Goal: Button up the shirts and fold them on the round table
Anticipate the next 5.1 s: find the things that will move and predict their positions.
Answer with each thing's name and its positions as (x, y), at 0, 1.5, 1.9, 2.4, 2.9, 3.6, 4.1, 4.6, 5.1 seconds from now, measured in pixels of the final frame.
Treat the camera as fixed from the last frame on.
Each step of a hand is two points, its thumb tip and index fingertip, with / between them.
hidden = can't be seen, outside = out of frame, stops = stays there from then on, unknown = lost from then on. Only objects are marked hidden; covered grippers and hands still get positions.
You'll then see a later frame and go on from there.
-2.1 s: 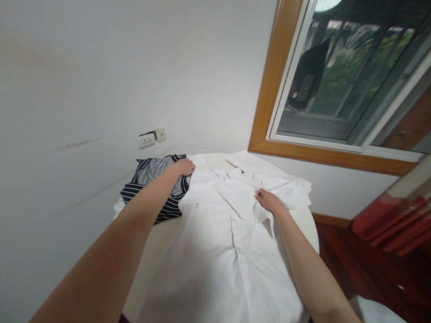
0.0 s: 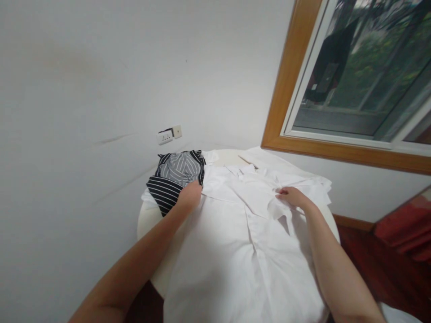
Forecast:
left hand: (198, 191)/(199, 194) (221, 198)/(222, 190) (224, 201)/(222, 189) (231, 193)/(230, 187) (217, 184)/(215, 177) (233, 198)/(234, 189) stops
right hand: (278, 196)/(279, 197) (288, 193)/(294, 198) (292, 208)/(294, 207) (255, 196)/(251, 192) (239, 206)/(239, 195) (259, 194)/(253, 191) (280, 190)/(277, 191) (308, 176)/(305, 176) (271, 188)/(269, 189)

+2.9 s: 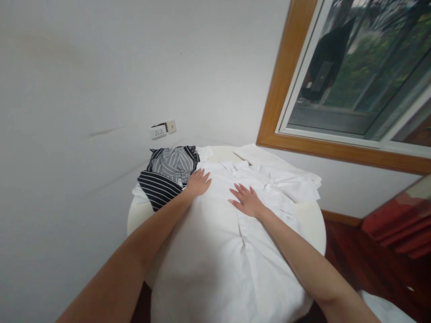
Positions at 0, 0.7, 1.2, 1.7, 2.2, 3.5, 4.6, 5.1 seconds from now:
left hand: (210, 180)/(208, 173) (226, 194)/(226, 185) (226, 194)/(226, 185) (225, 193)/(226, 185) (225, 193)/(226, 185) (222, 207)/(215, 211) (217, 209)/(207, 209) (218, 210)/(208, 209)
right hand: (231, 201)/(231, 190) (250, 190)/(245, 187) (272, 187)/(269, 187) (298, 173)/(296, 173) (261, 184)/(260, 184) (280, 180)/(280, 179) (274, 184)/(273, 182) (277, 181)/(280, 183)

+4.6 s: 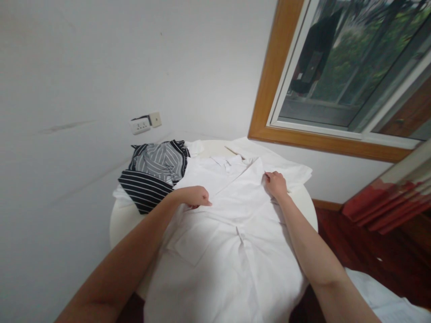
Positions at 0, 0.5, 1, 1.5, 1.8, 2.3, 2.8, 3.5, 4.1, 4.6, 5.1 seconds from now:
left hand: (212, 207)/(201, 207) (212, 208)/(202, 207) (215, 206)/(205, 206) (214, 207)/(205, 208) (213, 208)/(205, 209) (214, 207)/(207, 208) (214, 198)/(209, 202) (200, 224)/(208, 207) (198, 223)/(214, 206) (221, 190)/(216, 187) (219, 193)/(221, 188)
right hand: (268, 178)/(266, 175) (271, 175)/(273, 176) (272, 175)/(277, 180) (264, 167)/(268, 167) (256, 160)/(259, 162) (257, 160)/(262, 159) (237, 191)/(236, 185) (237, 190)/(237, 183) unknown

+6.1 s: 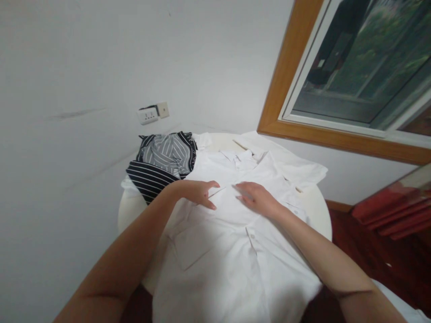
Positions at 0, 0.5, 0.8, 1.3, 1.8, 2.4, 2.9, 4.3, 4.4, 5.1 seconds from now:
white button-up shirt: (236, 230) (238, 227) (239, 227) (240, 228) (237, 234) (231, 246) (230, 249) (231, 237) stops
left hand: (215, 209)/(219, 188) (203, 224)/(220, 190) (207, 212)/(214, 187) (249, 217)/(255, 203) (246, 223)/(254, 208) (241, 250)/(252, 229) (239, 266)/(253, 242) (217, 172)/(215, 164) (217, 172)/(213, 163) (217, 171)/(211, 163)
right hand: (239, 198)/(235, 188) (248, 183)/(247, 175) unknown

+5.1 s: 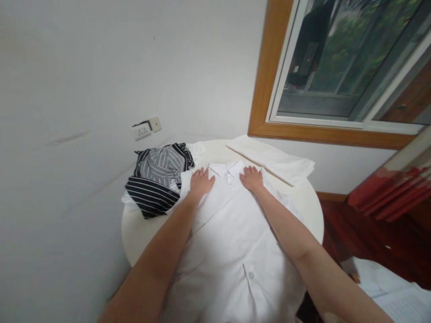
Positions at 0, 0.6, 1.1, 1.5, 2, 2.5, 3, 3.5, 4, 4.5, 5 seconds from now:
white button-up shirt: (232, 240) (230, 229) (231, 232) (234, 236) (234, 250) (235, 256) stops
left hand: (213, 177)/(207, 170) (212, 164)/(208, 165) (214, 162)/(214, 160) (211, 179)/(209, 179) (211, 222)/(223, 211) (207, 203)/(223, 194) (213, 242)/(229, 230) (224, 225)/(238, 218) (221, 223)/(230, 220) (216, 248)/(230, 230) (203, 189)/(206, 188)
right hand: (241, 174)/(245, 168) (238, 163)/(242, 163) (242, 160)/(241, 156) (256, 179)/(254, 175) (262, 216)/(251, 211) (270, 198)/(254, 193) (276, 243)/(258, 229) (269, 222)/(254, 218) (268, 232)/(255, 229) (275, 260)/(258, 241) (276, 183)/(272, 180)

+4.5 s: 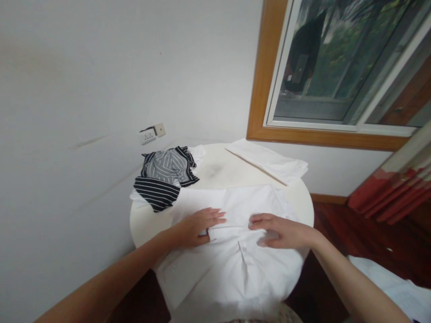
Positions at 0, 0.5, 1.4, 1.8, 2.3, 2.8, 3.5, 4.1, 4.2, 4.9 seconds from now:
white button-up shirt: (232, 246) (233, 247) (233, 247) (234, 228) (231, 195) (231, 201) (230, 200) (231, 198) stops
left hand: (214, 238)/(227, 222) (203, 186)/(206, 185) (198, 197)/(194, 192) (191, 172)/(190, 168) (194, 161)/(196, 157) (221, 192)/(224, 182) (228, 214)/(235, 204) (228, 213)/(237, 207) (228, 213)/(237, 207) (233, 230)/(244, 217)
right hand: (265, 246)/(251, 231) (270, 182)/(267, 180) (267, 191)/(263, 187) (272, 166)/(270, 166) (260, 155)/(257, 154) (240, 191)/(236, 183) (241, 196)/(236, 194) (243, 207)/(241, 209) (245, 206)/(243, 208) (244, 216)/(244, 210)

